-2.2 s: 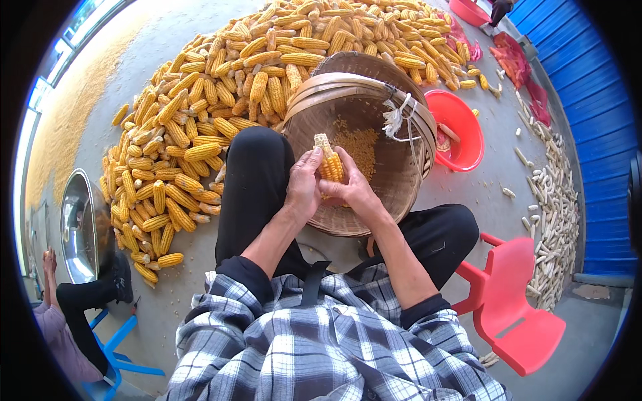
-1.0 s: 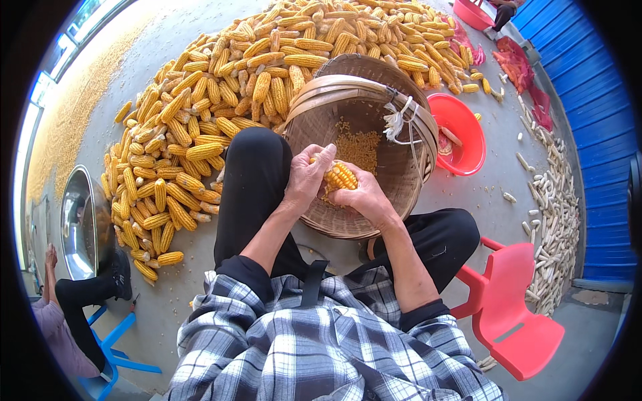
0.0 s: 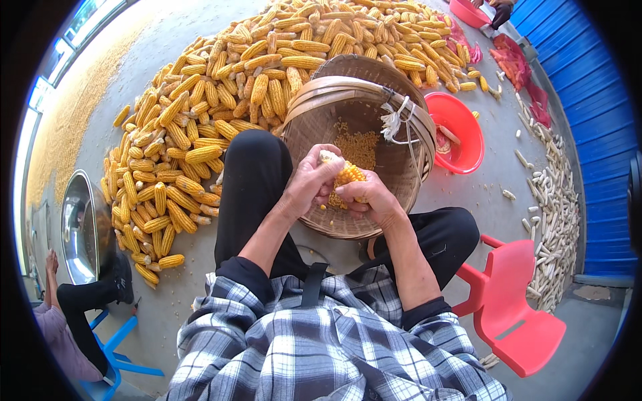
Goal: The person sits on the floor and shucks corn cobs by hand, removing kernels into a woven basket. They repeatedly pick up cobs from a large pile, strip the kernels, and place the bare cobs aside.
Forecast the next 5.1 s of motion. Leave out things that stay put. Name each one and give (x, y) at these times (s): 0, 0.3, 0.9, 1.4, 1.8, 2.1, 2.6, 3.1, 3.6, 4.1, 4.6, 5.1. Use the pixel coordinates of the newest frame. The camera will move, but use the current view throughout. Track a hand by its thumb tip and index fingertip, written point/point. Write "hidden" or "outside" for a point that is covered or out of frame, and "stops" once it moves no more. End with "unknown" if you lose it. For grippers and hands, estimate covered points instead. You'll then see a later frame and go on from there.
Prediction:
partly shelled corn cob: (347, 174) (336, 178) (338, 175) (342, 173) (336, 183) (330, 171) (336, 180) (340, 185) (335, 182) (341, 169) (341, 175) (332, 181)
left hand: (341, 161)/(335, 158) (335, 158)/(327, 159) (334, 157)/(330, 157) (325, 148)/(334, 149) (330, 159)/(336, 165) (321, 150)/(330, 161) (321, 151)/(329, 160) (329, 154)/(338, 157) (342, 170)/(327, 169) (332, 158)/(327, 150) (326, 175)/(328, 163) (326, 180)/(324, 171)
right hand: (344, 191)/(340, 183) (328, 198)/(329, 192) (327, 187)/(328, 170) (337, 166)/(328, 161) (341, 158)/(330, 178) (331, 161)/(321, 173) (342, 156)/(326, 172) (347, 153)/(332, 158) (330, 201)/(328, 185) (342, 187)/(353, 174) (339, 187)/(350, 169) (334, 193)/(343, 182)

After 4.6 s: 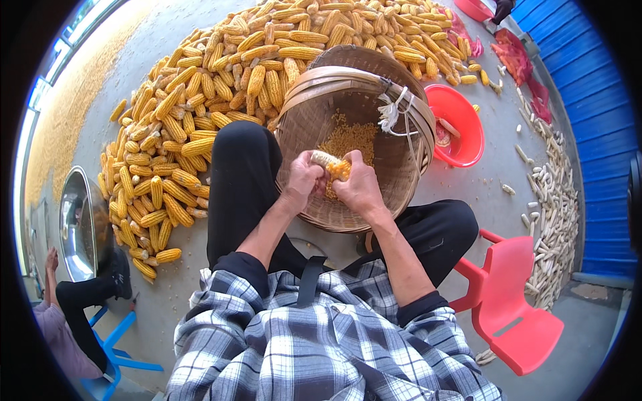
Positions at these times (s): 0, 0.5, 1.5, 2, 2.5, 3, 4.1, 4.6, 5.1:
partly shelled corn cob: (338, 167) (329, 174) (332, 172) (340, 171) (337, 181) (345, 175) (344, 176) (337, 170) (347, 151)
left hand: (323, 168)/(326, 156) (322, 173)/(321, 163) (337, 161)/(321, 154) (337, 177)/(339, 158) (328, 179)/(336, 169) (331, 172)/(337, 161) (339, 173)/(343, 167) (326, 158)/(330, 156) (346, 167)/(338, 161)
right hand: (337, 180)/(347, 162) (331, 186)/(340, 175) (320, 190)/(329, 184) (338, 183)/(350, 172) (335, 192)/(343, 180) (337, 187)/(349, 179) (343, 187)/(350, 177) (342, 183)/(346, 163) (363, 142)/(346, 140)

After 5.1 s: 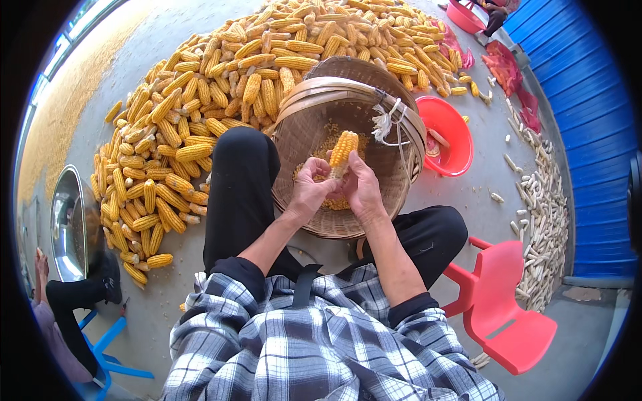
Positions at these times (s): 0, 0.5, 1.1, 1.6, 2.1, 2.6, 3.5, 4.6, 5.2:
partly shelled corn cob: (341, 158) (327, 169) (324, 173) (317, 170) (322, 174) (328, 173) (326, 175) (327, 175) (333, 180)
left hand: (340, 174)/(332, 169) (311, 142)/(328, 150) (309, 146)/(325, 153) (308, 147)/(310, 149) (314, 150)/(314, 150) (319, 151)/(320, 151) (318, 151)/(318, 151) (317, 150)/(317, 151) (327, 152)/(328, 151)
right hand: (357, 151)/(341, 149) (335, 159)/(322, 153) (334, 160)/(320, 154) (330, 161)/(316, 162) (332, 160)/(316, 163) (338, 160)/(324, 162) (336, 161)/(323, 168) (337, 159)/(323, 163) (342, 158)/(327, 172)

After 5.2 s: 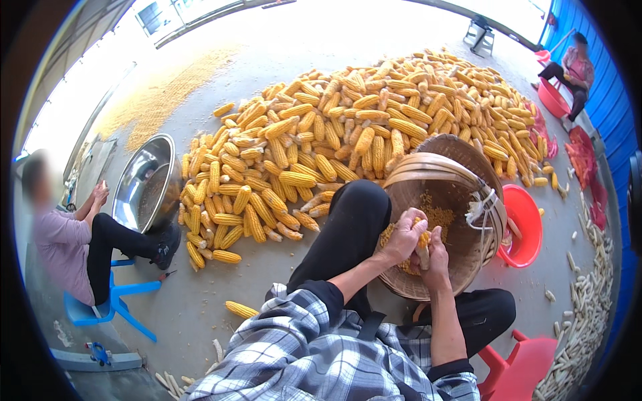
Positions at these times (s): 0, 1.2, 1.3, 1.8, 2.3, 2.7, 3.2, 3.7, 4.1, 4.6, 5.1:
partly shelled corn cob: (422, 246) (425, 229) (426, 230) (424, 233) (424, 233) (423, 235) (423, 235) (422, 238) (423, 237) (425, 230) (420, 231)
left hand: (425, 221)/(425, 220) (419, 231)/(428, 227) (418, 232)/(428, 228) (415, 214)/(422, 218) (419, 216)/(424, 217) (417, 215)/(423, 218) (419, 218)/(425, 221) (419, 217)/(424, 220) (418, 214)/(426, 220) (429, 232)/(429, 235) (421, 227)/(423, 231)
right hand: (435, 230)/(419, 238) (428, 231)/(427, 211) (430, 229)/(427, 210) (438, 226)/(425, 214) (434, 226)/(424, 220) (434, 227)/(425, 217) (434, 226)/(422, 221) (430, 227)/(418, 226) (438, 228)/(419, 224) (437, 227)/(427, 217) (412, 242)/(424, 218)

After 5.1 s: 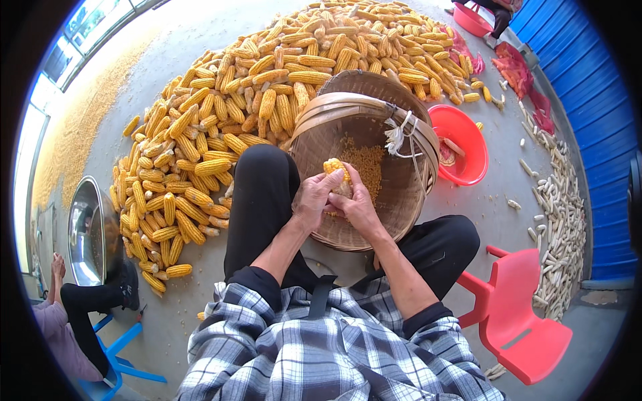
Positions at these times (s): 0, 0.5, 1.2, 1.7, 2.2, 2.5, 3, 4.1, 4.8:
right hand: (334, 193)/(340, 164) (331, 196)/(339, 172) (332, 198)/(337, 170) (329, 198)/(334, 174) (328, 198)/(330, 174) (334, 197)/(338, 170) (337, 199)/(343, 167) (335, 202)/(337, 171) (342, 204)/(347, 176)

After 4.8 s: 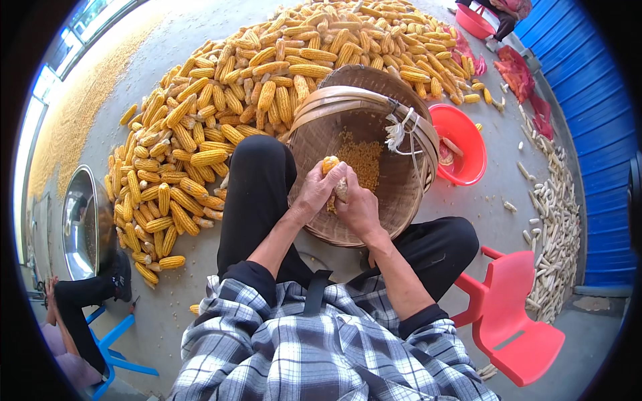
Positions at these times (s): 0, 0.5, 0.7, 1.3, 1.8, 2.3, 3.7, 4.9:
partly shelled corn cob: (336, 176) (349, 171) (348, 174) (382, 177) (369, 181) (373, 181) (371, 188) (371, 173)
left hand: (343, 165)/(343, 168) (340, 169)/(343, 151) (338, 177)/(342, 155) (364, 193)/(370, 187) (364, 204)/(367, 209) (360, 195)/(367, 201) (355, 190)/(355, 203) (355, 182)/(363, 180)
right hand: (339, 199)/(345, 171) (358, 187)/(362, 174) (359, 188)/(361, 166) (399, 148)/(383, 151) (368, 154)/(365, 162) (377, 151)/(372, 158) (387, 155)/(378, 161) (393, 150)/(375, 146)

